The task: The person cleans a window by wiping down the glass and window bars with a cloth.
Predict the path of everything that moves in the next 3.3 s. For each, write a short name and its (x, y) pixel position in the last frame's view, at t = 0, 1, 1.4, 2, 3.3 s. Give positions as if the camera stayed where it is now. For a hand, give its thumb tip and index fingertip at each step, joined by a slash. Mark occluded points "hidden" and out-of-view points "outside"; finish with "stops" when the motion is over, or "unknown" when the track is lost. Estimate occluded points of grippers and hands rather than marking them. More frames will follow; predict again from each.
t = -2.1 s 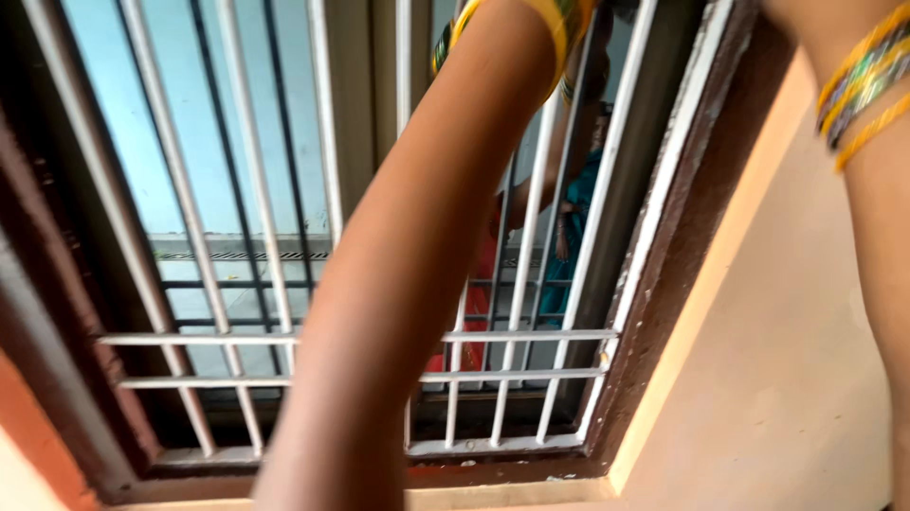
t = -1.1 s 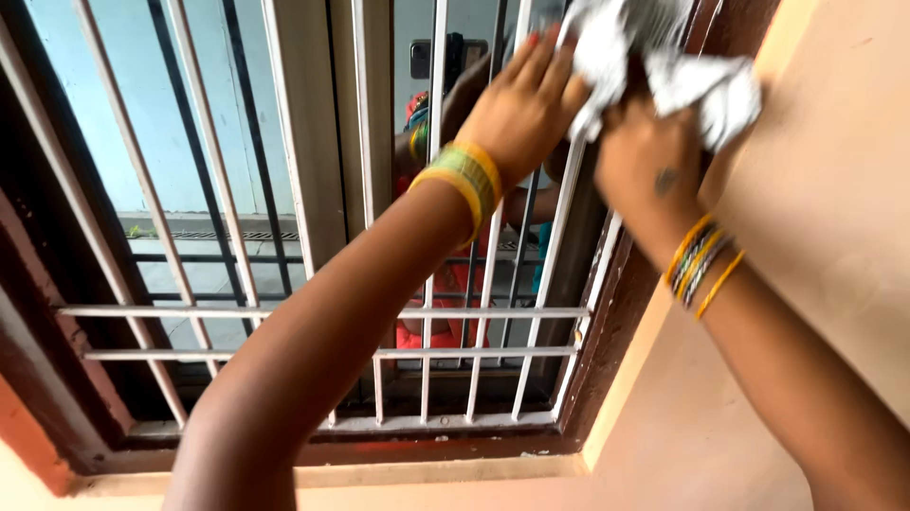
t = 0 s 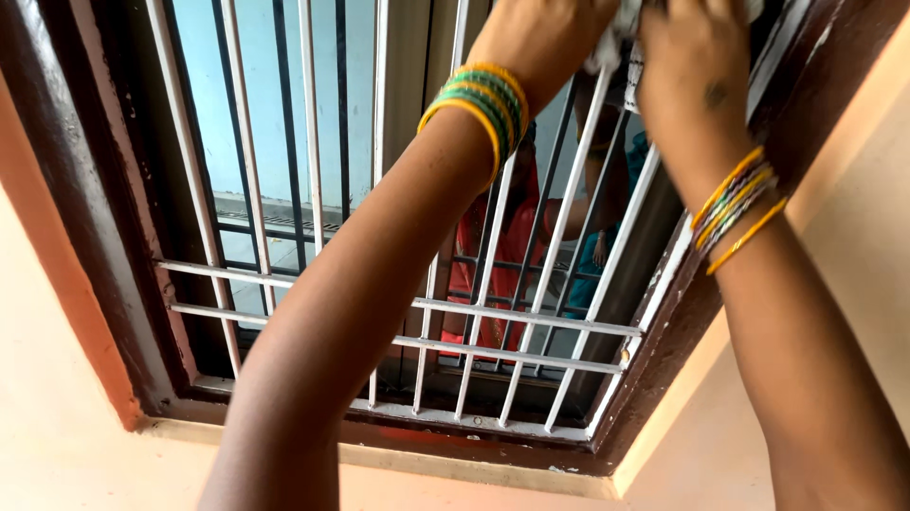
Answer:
white striped cloth: (621, 31) (641, 115) outside outside outside
left hand: (566, 27)/(590, 6) (557, 183)/(566, 163) outside outside outside
right hand: (666, 42)/(646, 39) (627, 185)/(622, 184) (730, 3)/outside outside outside

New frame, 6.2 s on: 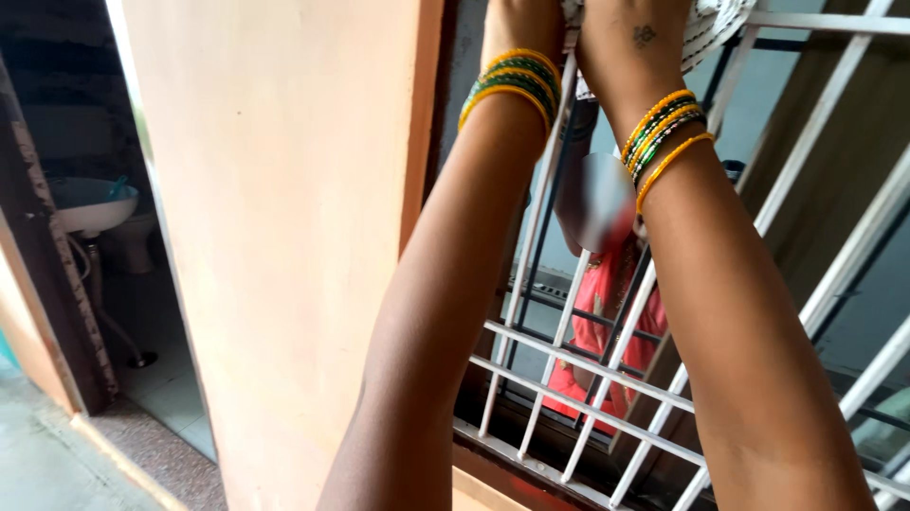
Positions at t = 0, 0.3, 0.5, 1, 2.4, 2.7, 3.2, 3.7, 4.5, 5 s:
white striped cloth: (690, 26) (669, 55) (604, 62) (616, 95) (800, 161) (867, 119) (767, 272) (673, 370) (641, 129) (578, 227)
right hand: (617, 13)/(601, 12) (583, 39)/(580, 46) (541, 99)/(542, 92) (651, 107)/(641, 87) (854, 124)/(850, 79) (826, 171)/(844, 105) (741, 316)/(758, 271) (682, 402)/(670, 373) (595, 139)/(582, 97) (554, 263)/(542, 222)

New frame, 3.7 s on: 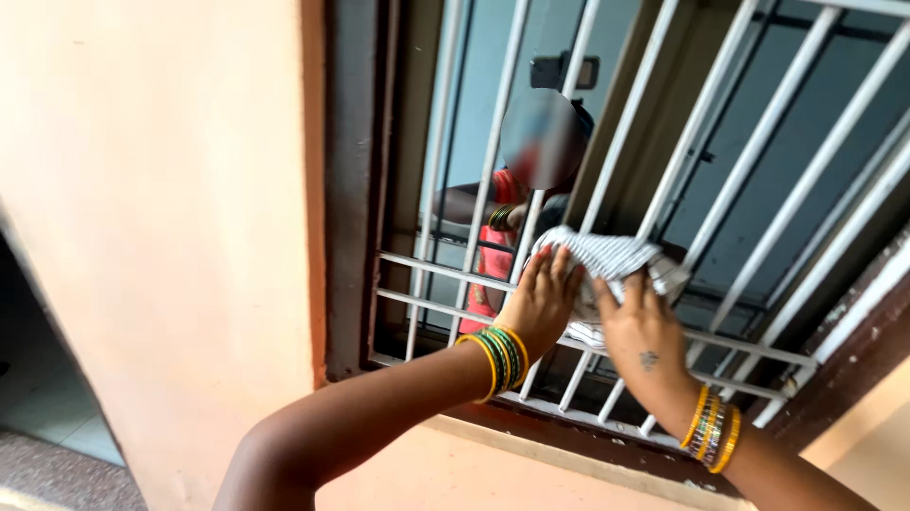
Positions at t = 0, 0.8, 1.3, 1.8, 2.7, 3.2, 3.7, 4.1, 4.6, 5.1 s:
white striped cloth: (604, 270) (565, 56) (516, 155) (457, 34) (412, 81) (385, 54) (372, 142) (379, 98) (380, 46) (386, 137)
left hand: (566, 300)/(575, 257) (497, 87)/(497, 29) (469, 192)/(470, 146) (406, 30)/outside (375, 145)/(366, 97) (367, 118)/(345, 68) (366, 217)/(349, 172) (363, 153)/(345, 104) (366, 85)/(357, 19) (368, 189)/(354, 140)
right hand: (614, 294)/(603, 273) (526, 67)/(511, 25) (498, 191)/(484, 153) outside (382, 113)/(386, 95) (367, 67)/(368, 59) (353, 181)/(352, 157) (386, 125)/(375, 114) (380, 95)/(374, 13) (385, 170)/(376, 140)

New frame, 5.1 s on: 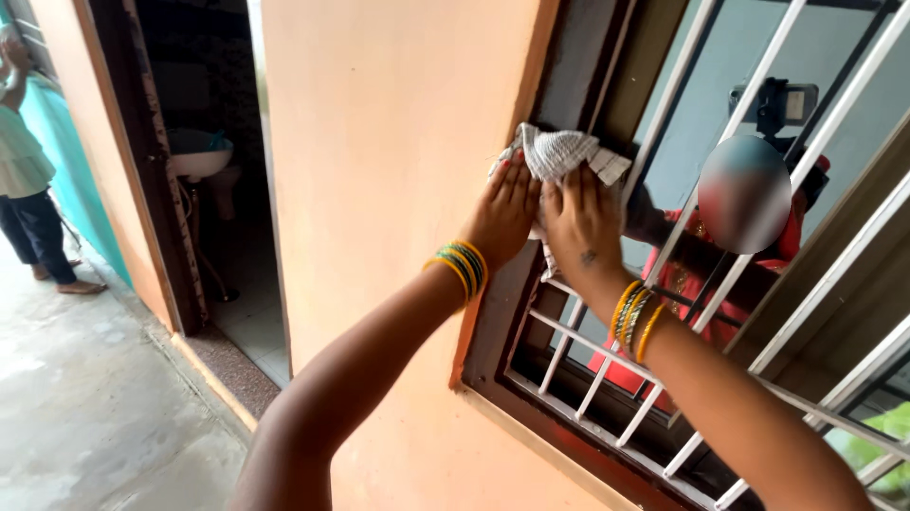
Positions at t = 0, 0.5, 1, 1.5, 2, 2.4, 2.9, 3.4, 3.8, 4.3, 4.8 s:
white striped cloth: (562, 168) (628, 67) (644, 62) (660, 58) (575, 172) (565, 190) (520, 252) (510, 322) (499, 317) (486, 359) (517, 312)
left hand: (530, 212)/(530, 165) (578, 97)/(583, 43) unknown
right hand: (553, 198)/(553, 169) (595, 103)/(596, 38) unknown

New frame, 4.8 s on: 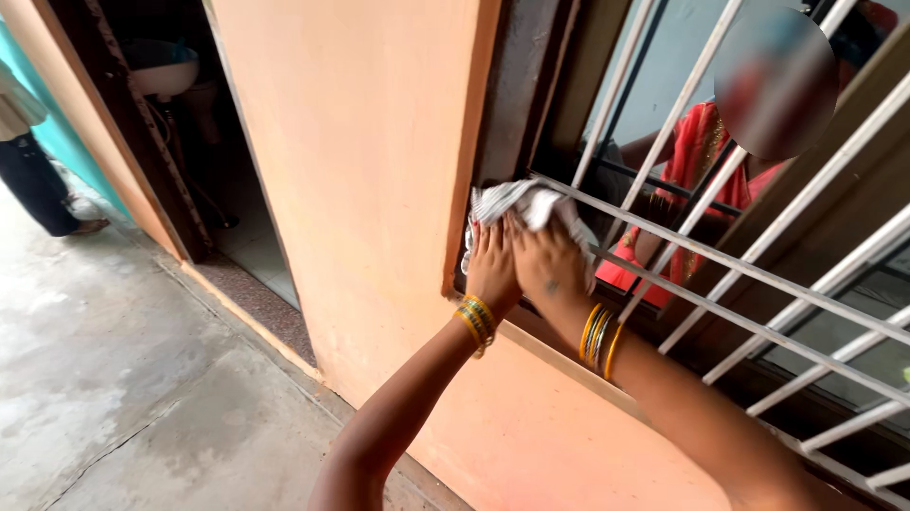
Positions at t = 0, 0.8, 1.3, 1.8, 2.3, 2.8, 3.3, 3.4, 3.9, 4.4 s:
white striped cloth: (529, 220) (606, 258) (639, 235) (554, 192) (583, 204) (774, 298) outside (898, 347) (887, 366) outside
left hand: (523, 255)/(508, 214) (573, 294)/(576, 258) (600, 283)/(601, 236) (535, 218)/(539, 181) (565, 235)/(572, 199) (714, 325)/(744, 302) (860, 362)/(900, 325) (845, 360)/(870, 326) (850, 399)/(886, 368) (901, 434)/outside
right hand: (518, 249)/(520, 235) (586, 289)/(593, 258) (620, 273)/(627, 240) (552, 214)/(553, 183) (579, 225)/(588, 205) (765, 335)/(785, 317) outside (890, 398)/outside (894, 410)/outside outside

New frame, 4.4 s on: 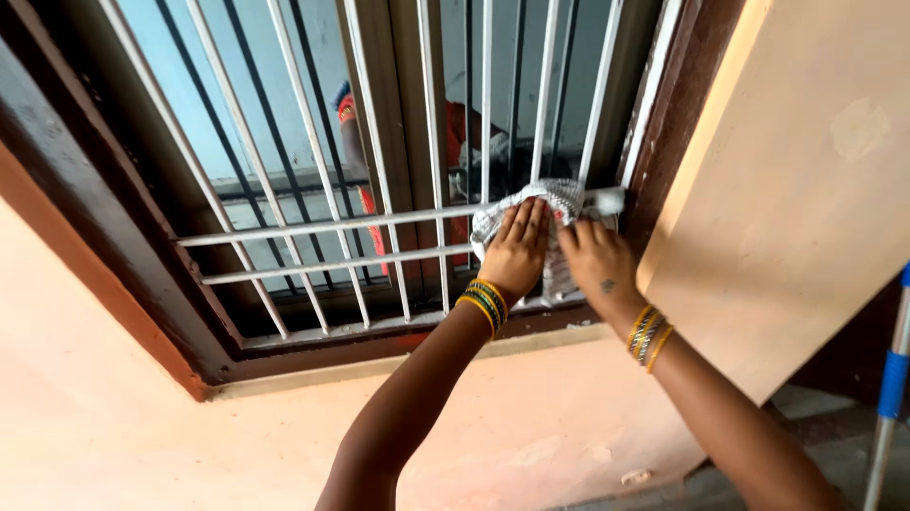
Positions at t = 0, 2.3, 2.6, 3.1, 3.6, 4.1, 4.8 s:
white striped cloth: (547, 220) hidden (642, 150) (620, 163) (615, 215) (606, 232) (474, 251)

